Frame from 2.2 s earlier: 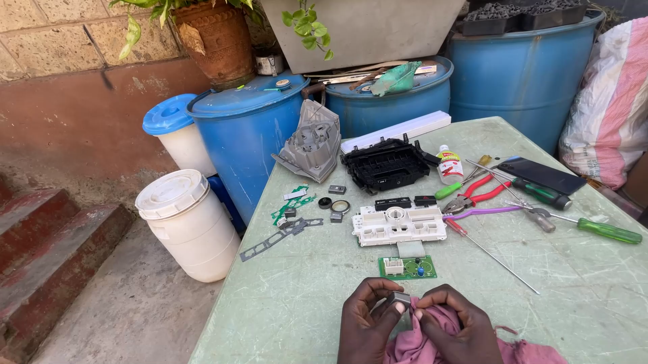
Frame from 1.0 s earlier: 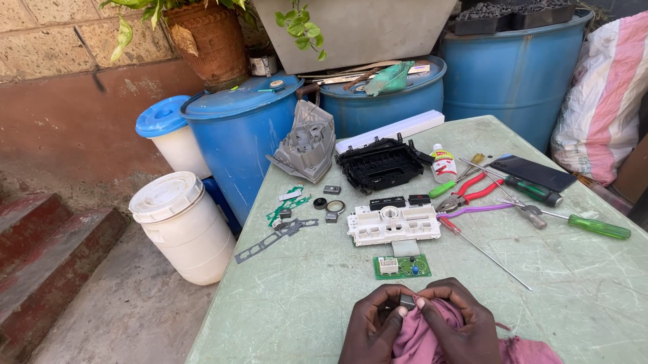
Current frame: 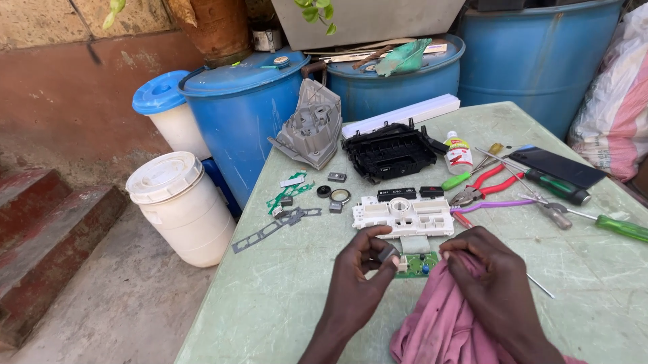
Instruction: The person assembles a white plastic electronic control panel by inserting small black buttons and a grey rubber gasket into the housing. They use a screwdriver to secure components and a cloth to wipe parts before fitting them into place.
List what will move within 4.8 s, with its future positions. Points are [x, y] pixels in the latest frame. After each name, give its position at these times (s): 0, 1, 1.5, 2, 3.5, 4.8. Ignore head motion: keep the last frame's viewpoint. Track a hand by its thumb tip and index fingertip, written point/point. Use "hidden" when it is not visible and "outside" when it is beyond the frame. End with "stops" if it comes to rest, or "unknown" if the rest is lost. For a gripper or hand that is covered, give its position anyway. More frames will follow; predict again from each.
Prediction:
small grey button cap: [388, 254] [428, 203] [483, 174] [498, 176] [446, 204] [445, 215]
pink cloth: [443, 318] [461, 240] [461, 240] [461, 240] [461, 240] hidden
left hand: [398, 260]/[394, 230] [423, 219]/[429, 191] [412, 210]/[413, 189] [403, 202]/[406, 185] stops
right hand: [448, 257]/[439, 249] [428, 216]/[427, 195] [489, 177]/[480, 167] [505, 183]/[497, 166] [447, 214]/[432, 196] [441, 224]/[441, 209]

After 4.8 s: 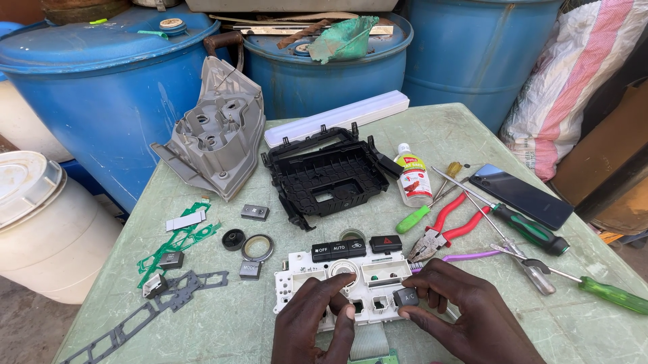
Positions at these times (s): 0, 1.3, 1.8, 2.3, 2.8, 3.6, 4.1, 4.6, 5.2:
small grey button cap: [406, 297] [405, 304] [402, 303] [402, 300] [382, 303] [380, 300] [411, 270] [417, 267] [406, 272]
left hand: [350, 307]/[353, 275] [350, 308]/[354, 274] [351, 309]/[356, 277] [350, 308]/[355, 277] [349, 306]/[356, 277] [345, 305]/[357, 279] [347, 306]/[356, 278] [347, 307]/[356, 277] [309, 301]/[320, 273]
right hand: [402, 314]/[400, 287] [404, 319]/[393, 295] [403, 317]/[387, 295] [403, 317]/[392, 286] [386, 316]/[371, 287] [384, 312]/[368, 290] [429, 270]/[402, 258] [435, 268]/[419, 259] [418, 286]/[406, 261]

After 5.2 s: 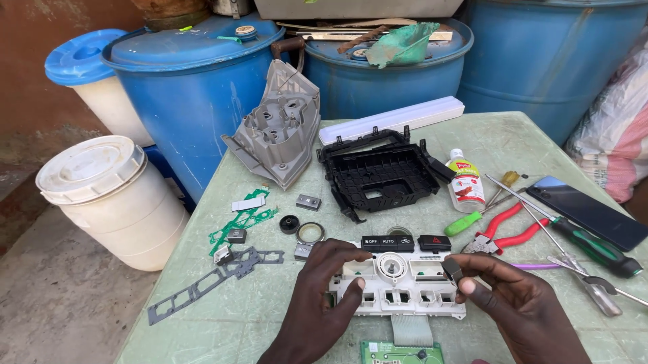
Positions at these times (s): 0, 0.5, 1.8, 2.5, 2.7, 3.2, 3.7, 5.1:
small grey button cap: [453, 270] [369, 291] [367, 297] [368, 296] [368, 296] [368, 296] [369, 297] [355, 294]
left hand: [359, 282]/[371, 258] [340, 293]/[360, 276] [329, 293]/[354, 278] [368, 318]/[367, 292] [367, 314]/[365, 292] [369, 312]/[364, 292] [365, 326]/[363, 290] [361, 312]/[357, 285]
right hand: [464, 286]/[453, 262] [370, 299]/[359, 282] [373, 307]/[363, 290] [398, 293]/[383, 273] [402, 291]/[384, 275] [398, 299]/[370, 295] [396, 306]/[376, 284] [360, 305]/[353, 280]

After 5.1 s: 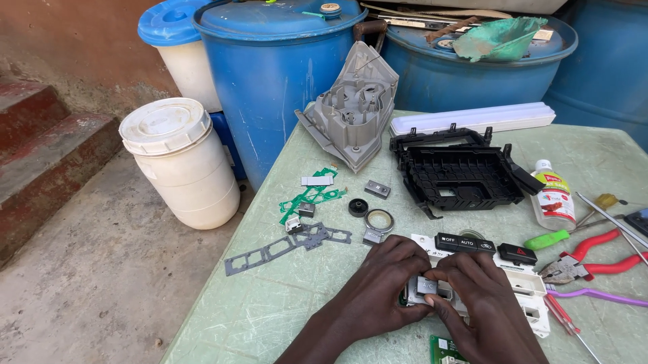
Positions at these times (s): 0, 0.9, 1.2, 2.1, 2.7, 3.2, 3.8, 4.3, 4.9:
small grey button cap: [427, 286] [426, 289] [428, 288] [445, 293] stops
left hand: [434, 305]/[431, 277] [436, 306]/[428, 280] [438, 307]/[428, 280] [437, 312]/[428, 285] [430, 315]/[429, 284] [443, 310]/[444, 283] [448, 300]/[445, 279] [448, 306]/[443, 285] [446, 313]/[438, 283]
right hand: [430, 298]/[424, 273] [429, 300]/[422, 277] [432, 299]/[426, 276] [447, 305]/[440, 283] [478, 289]/[455, 273] [487, 289]/[469, 271] [450, 304]/[442, 271] [531, 276]/[509, 256] [447, 301]/[433, 280]

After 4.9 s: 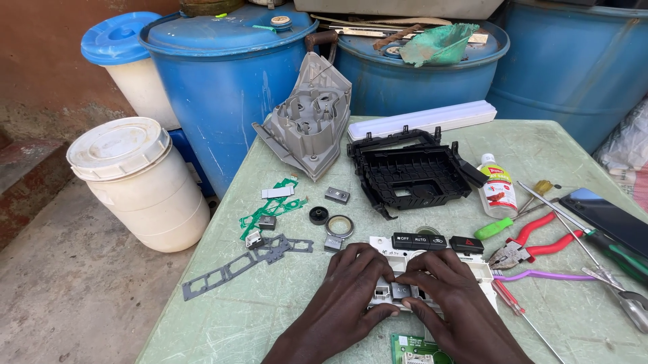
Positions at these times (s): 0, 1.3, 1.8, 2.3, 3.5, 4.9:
small grey button cap: [401, 291] [509, 341] stops
red-handled screwdriver: [526, 320] [526, 320] [526, 320] [526, 320] [526, 320] [588, 266]
small black button with car icon: [437, 242] [437, 242] [435, 238] [487, 211] hidden [600, 295]
left hand: [402, 311]/[392, 283] [396, 315]/[388, 277] [400, 307]/[389, 278] [398, 310]/[391, 281] [402, 312]/[396, 281] [469, 246]/[469, 238]
right hand: [403, 299]/[390, 281] [470, 249]/[461, 230] [430, 245]/[416, 234] [493, 198]/[467, 210] [507, 257]/[505, 263] [618, 252]/[594, 266]

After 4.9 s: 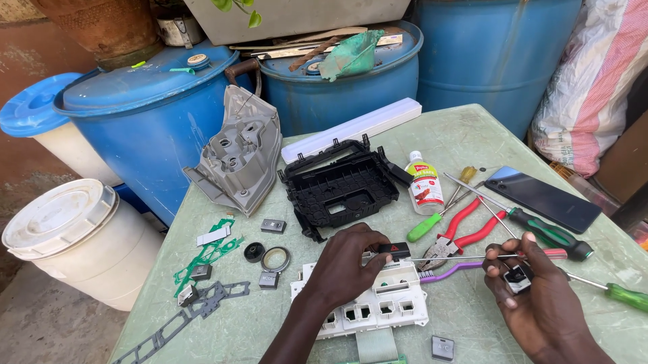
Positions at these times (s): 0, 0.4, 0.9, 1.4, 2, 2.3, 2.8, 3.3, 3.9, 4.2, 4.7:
red-handled screwdriver: [496, 256] [491, 263] [490, 268] [491, 271] [486, 259] [491, 262] [495, 267] [500, 276] [465, 303] [461, 308] [456, 316]
small black button with car icon: [517, 279] [511, 288] [508, 293] [506, 300] [502, 285] [471, 287] hidden hidden hidden hidden hidden
right hand: [527, 232]/[510, 250] [518, 244]/[505, 260] [517, 251]/[505, 260] [520, 256]/[501, 270] [511, 241]/[488, 252] [452, 253]/[437, 256] [448, 255]/[429, 257] [447, 263]/[430, 265] [424, 282]/[413, 281] [422, 285]/[410, 282] [420, 290]/[409, 285]

